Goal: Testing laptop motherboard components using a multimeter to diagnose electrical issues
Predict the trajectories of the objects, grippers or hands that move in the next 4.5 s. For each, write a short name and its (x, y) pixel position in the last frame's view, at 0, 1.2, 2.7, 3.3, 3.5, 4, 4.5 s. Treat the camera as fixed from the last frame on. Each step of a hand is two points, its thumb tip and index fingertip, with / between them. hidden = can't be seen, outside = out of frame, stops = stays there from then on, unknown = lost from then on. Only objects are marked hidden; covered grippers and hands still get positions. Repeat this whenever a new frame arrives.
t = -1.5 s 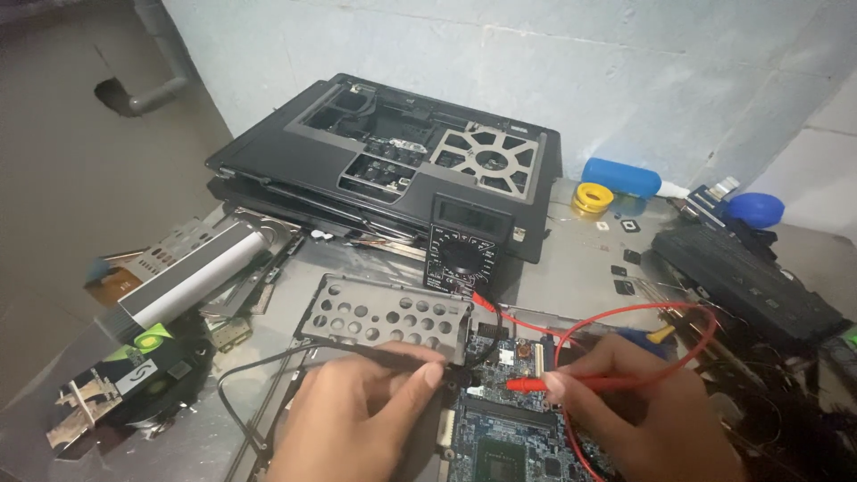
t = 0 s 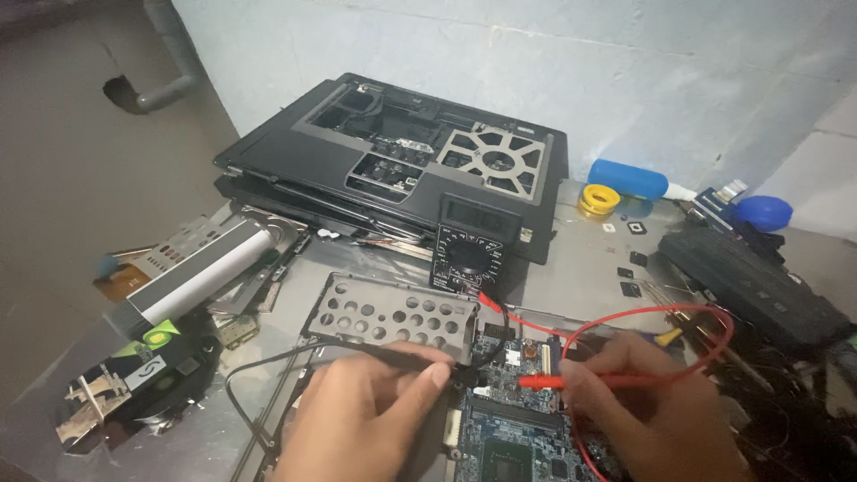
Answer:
red multimeter probe: (584, 382) (577, 389) (578, 384) (601, 373) stops
left hand: (440, 371)/(451, 381) (441, 370)/(439, 399) (440, 370)/(449, 379) (442, 370)/(443, 392) (442, 371)/(447, 387) (444, 369)/(449, 384) (444, 369)/(446, 394)
right hand: (560, 370)/(575, 400) (555, 379)/(570, 407) (554, 386)/(566, 392) (585, 352)/(587, 384) (594, 349)/(589, 388) stops

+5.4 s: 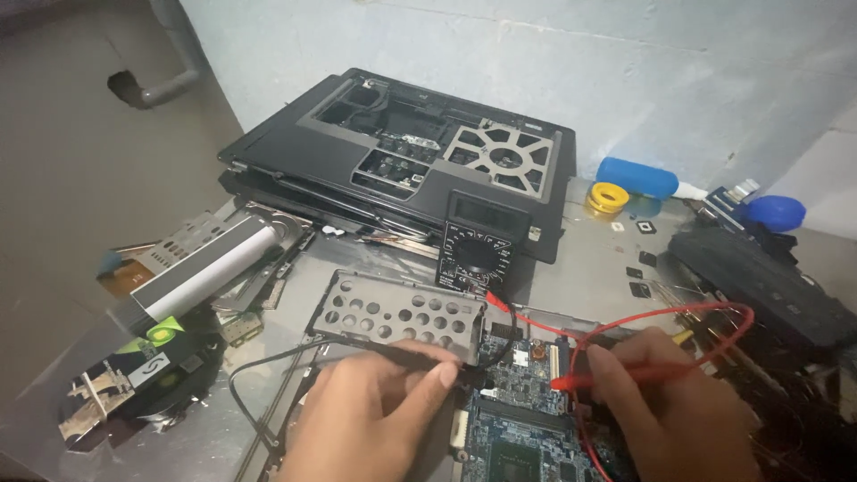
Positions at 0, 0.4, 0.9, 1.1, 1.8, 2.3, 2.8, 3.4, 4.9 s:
left hand: (448, 369)/(423, 425) (444, 370)/(456, 378) stops
right hand: (598, 350)/(592, 385) (615, 347)/(613, 386) (611, 342)/(610, 386) (610, 340)/(609, 388) (610, 343)/(613, 394) (609, 342)/(611, 391) stops

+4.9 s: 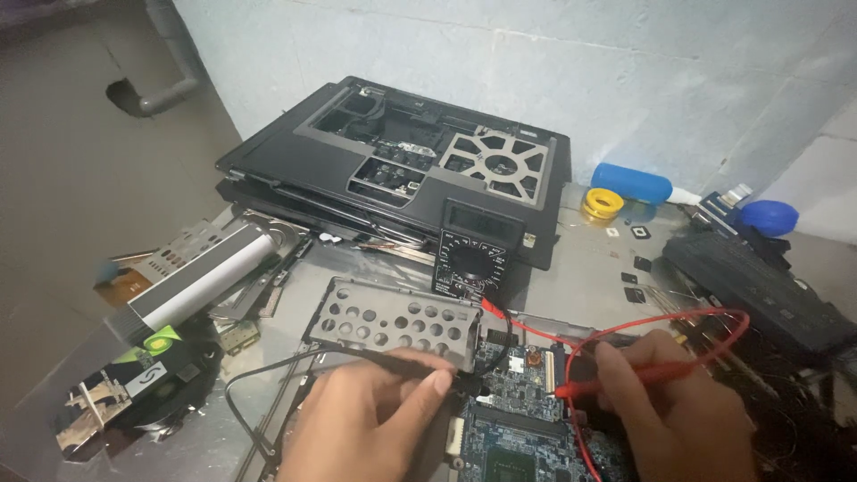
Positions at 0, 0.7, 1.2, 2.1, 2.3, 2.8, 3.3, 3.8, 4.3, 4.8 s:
right hand: (605, 348)/(604, 393) (605, 346)/(606, 395) (603, 347)/(602, 394) (603, 348)/(600, 394) (599, 353)/(593, 387) (590, 359)/(589, 390) (594, 343)/(591, 377) (589, 352)/(584, 389) stops

